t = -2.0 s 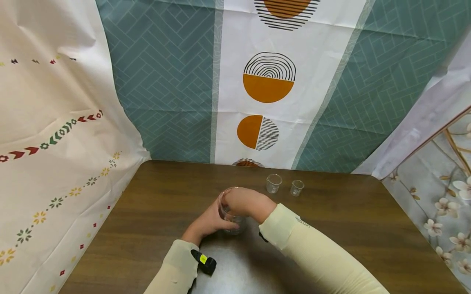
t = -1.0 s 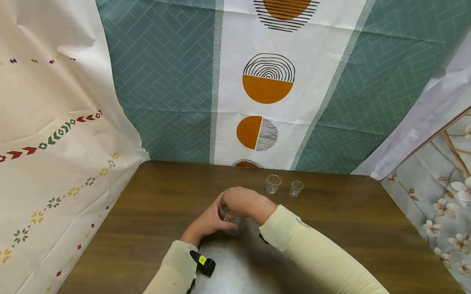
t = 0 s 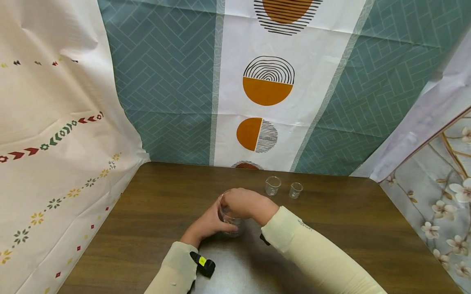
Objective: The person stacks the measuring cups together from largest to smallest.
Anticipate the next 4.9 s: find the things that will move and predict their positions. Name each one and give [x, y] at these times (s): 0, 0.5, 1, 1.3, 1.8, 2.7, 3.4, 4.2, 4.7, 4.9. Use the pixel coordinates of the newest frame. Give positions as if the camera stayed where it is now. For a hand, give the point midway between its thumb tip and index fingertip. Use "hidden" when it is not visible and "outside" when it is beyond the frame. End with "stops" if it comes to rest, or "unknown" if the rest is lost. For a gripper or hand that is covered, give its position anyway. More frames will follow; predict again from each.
right hand: [224, 216] [223, 215] [222, 214] [222, 213] [223, 211] [224, 204] [226, 192] [231, 189] stops

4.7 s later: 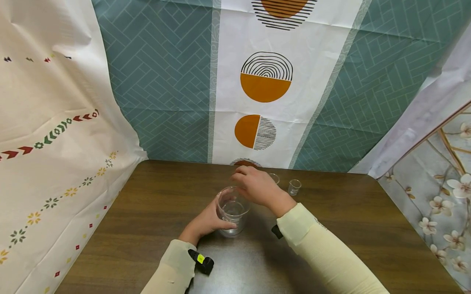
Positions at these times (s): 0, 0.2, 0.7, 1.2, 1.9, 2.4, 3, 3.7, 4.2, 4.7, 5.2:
right hand: [232, 185] [233, 185] [235, 185] [237, 184] [242, 181] [246, 178] [251, 178] [256, 178] [259, 178] [262, 178] [263, 178]

